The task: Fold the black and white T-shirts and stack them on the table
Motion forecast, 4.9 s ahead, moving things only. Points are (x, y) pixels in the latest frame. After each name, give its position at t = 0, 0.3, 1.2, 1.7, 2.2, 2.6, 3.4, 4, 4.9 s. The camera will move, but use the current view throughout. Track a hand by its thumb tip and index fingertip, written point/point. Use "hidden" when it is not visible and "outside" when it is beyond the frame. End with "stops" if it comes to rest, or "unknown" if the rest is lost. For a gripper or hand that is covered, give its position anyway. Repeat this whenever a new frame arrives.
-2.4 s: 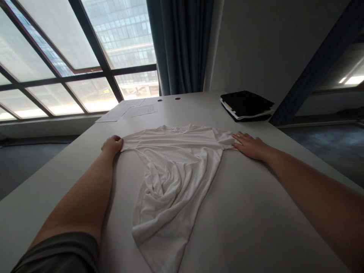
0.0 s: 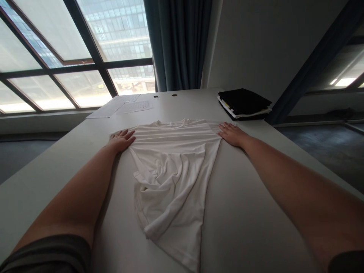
white T-shirt: (173, 167) (174, 165) (177, 174) (179, 191) (179, 187) (179, 187) (181, 176) (179, 169) (174, 167)
left hand: (134, 138)/(133, 131) (136, 142)/(136, 135) (108, 200)/(108, 198) outside (132, 223)/(140, 201) (129, 225)/(136, 202) unknown
right hand: (217, 132)/(219, 126) (220, 133)/(216, 126) (234, 225)/(233, 235) (256, 243)/(259, 252) outside (247, 258)/(246, 255) (190, 135)/(191, 127) (187, 123)/(189, 117) (188, 121)/(192, 116)

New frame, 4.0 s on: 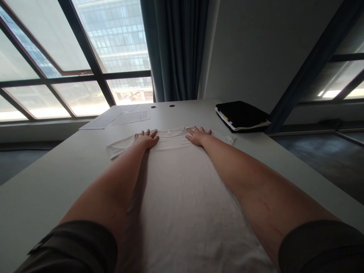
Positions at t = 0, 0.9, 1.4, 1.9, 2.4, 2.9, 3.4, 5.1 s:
white T-shirt: (177, 186) (173, 183) (171, 182) (171, 188) (169, 186) stops

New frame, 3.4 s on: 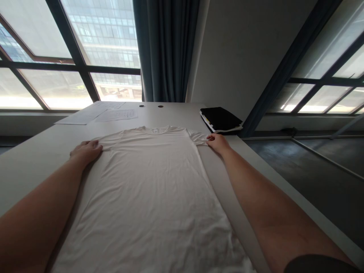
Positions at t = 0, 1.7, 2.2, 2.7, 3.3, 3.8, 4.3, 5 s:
right hand: (207, 143)/(207, 140) (205, 143)/(203, 139) (206, 146)/(204, 138) (200, 140)/(202, 135) (208, 138)/(212, 138) (208, 135)/(209, 133) (205, 136)/(203, 136) (203, 137)/(202, 136)

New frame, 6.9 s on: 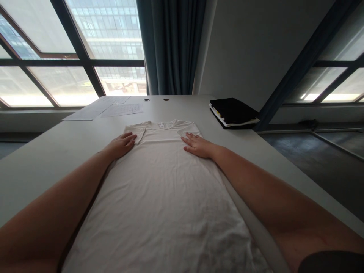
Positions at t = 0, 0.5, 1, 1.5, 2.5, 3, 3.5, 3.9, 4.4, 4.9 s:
white T-shirt: (165, 178) (164, 178) (163, 182) (166, 188) (165, 172) (165, 176) (174, 182) (174, 183) (182, 187) (181, 185)
left hand: (135, 141)/(136, 136) (138, 144)/(140, 136) (131, 154)/(134, 146) (105, 236)/(110, 206) unknown
right hand: (183, 148)/(181, 138) (183, 147)/(181, 137) (184, 155)/(179, 143) (189, 185)/(182, 168) (127, 129)/(129, 125) (136, 116)/(135, 118) (158, 125)/(158, 123) (163, 125)/(164, 121) (196, 126)/(194, 125) (195, 128)/(191, 126)

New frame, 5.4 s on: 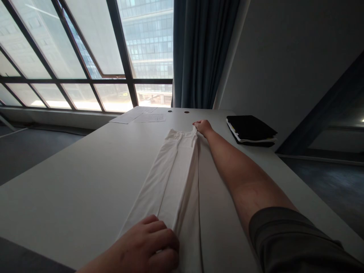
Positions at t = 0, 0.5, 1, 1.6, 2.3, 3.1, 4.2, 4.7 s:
left hand: (174, 256)/(172, 269) (156, 257)/(153, 256) (124, 249)/(142, 237) (134, 207)/(148, 204) (137, 241)/(155, 237) (154, 185)/(154, 181) (159, 170)/(166, 164) (173, 137)/(174, 134)
right hand: (195, 124)/(194, 124) (183, 137)/(184, 133) (186, 150)/(180, 147) (193, 242)/(175, 230) (195, 271)/(182, 259) (203, 195)/(198, 186) (199, 173)/(196, 165) (194, 140)/(194, 136)

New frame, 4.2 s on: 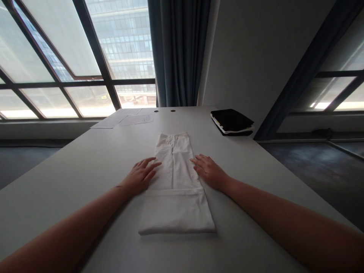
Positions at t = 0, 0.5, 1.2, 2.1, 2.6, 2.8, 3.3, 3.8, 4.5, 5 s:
white T-shirt: (175, 180) (175, 182) (175, 181) (176, 183) (174, 178) (175, 177) (175, 178) (179, 194) (178, 185) (179, 185)
left hand: (155, 170)/(160, 164) (163, 136)/(164, 133) (155, 145)/(155, 141) (166, 155)/(168, 147) (157, 225)/(161, 208) (149, 207)/(163, 206) (150, 197)/(161, 195) (151, 190)/(152, 193) (158, 163)/(158, 164) (171, 174)/(175, 169)
right hand: (194, 167)/(190, 160) (184, 136)/(184, 133) (190, 144)/(188, 142) (186, 157)/(180, 148) (194, 220)/(190, 210) (201, 204)/(188, 202) (207, 208)/(191, 202) (206, 191)/(211, 198) (196, 163)/(195, 164) (186, 176)/(178, 165)

